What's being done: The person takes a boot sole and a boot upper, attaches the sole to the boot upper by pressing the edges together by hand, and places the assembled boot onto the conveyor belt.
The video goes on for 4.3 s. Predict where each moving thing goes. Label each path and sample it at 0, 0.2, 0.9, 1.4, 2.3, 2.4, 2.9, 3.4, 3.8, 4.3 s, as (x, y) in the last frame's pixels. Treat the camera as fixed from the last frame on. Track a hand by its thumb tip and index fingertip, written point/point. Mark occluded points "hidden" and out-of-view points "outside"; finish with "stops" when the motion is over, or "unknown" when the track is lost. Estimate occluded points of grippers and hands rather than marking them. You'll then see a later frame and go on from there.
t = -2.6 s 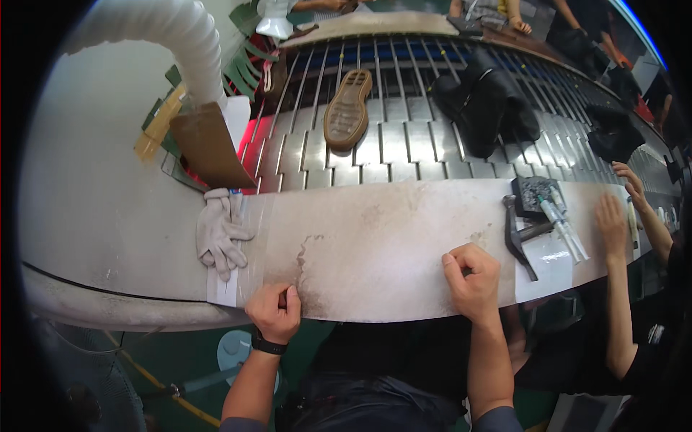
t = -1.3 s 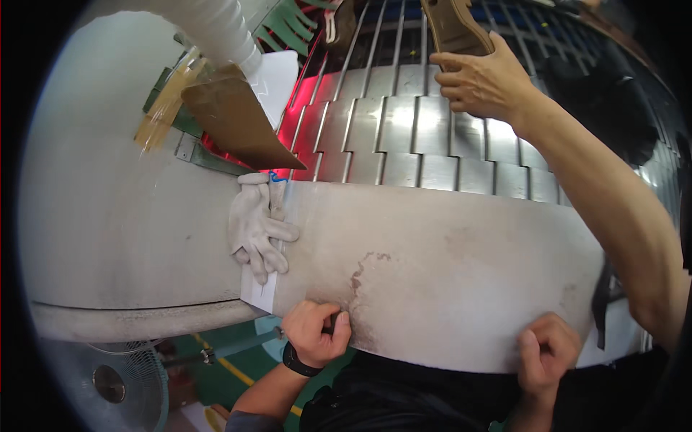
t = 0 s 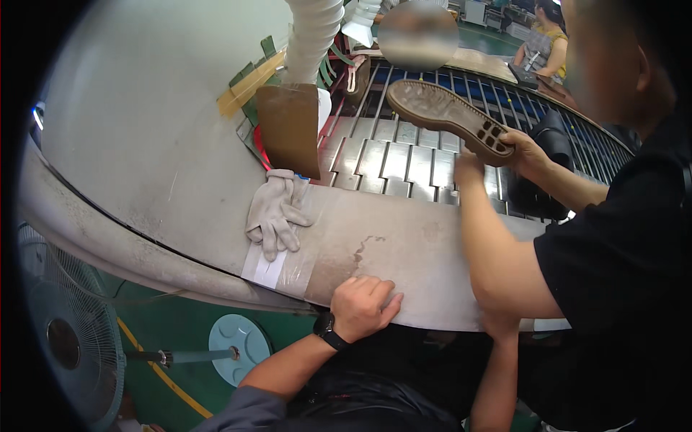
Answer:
left hand: (399, 293)/(389, 288) (400, 292)/(393, 286) (395, 292)/(387, 286) (395, 292)/(388, 287) (385, 290)/(380, 285) (385, 290)/(379, 285) (380, 286)/(373, 279) (383, 286)/(376, 277) (379, 287)/(373, 278) (376, 290)/(371, 284)
right hand: (482, 291)/(485, 276) (484, 293)/(488, 275) (475, 277)/(484, 291) (473, 277)/(480, 290) (468, 276)/(475, 290) (468, 276)/(475, 290) (481, 276)/(472, 272) (472, 279)/(466, 281) (471, 280)/(465, 283) (474, 288)/(467, 290)

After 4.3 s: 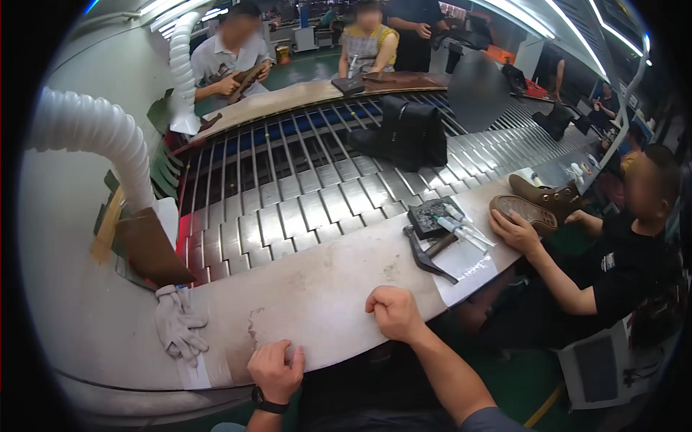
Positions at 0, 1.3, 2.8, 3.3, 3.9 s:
left hand: (296, 346)/(288, 344) (295, 349)/(286, 346) (292, 315)/(280, 312) (337, 378)/(322, 369) (341, 384)/(323, 376)
right hand: (376, 301)/(371, 305) (375, 302)/(368, 307) (365, 288)/(358, 293) (350, 247)/(345, 235) (340, 226)/(341, 216)

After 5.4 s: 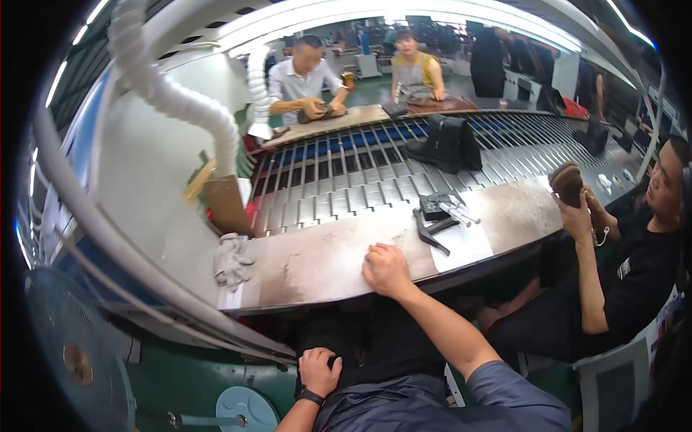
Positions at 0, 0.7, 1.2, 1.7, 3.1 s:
left hand: (339, 357)/(334, 355) (370, 346)/(367, 341) (379, 372)/(389, 354) (367, 364)/(376, 346) (309, 283)/(306, 272)
right hand: (364, 262)/(368, 257) (352, 291)/(353, 286) (331, 378)/(309, 353) (322, 375)/(304, 345) (367, 267)/(370, 258)

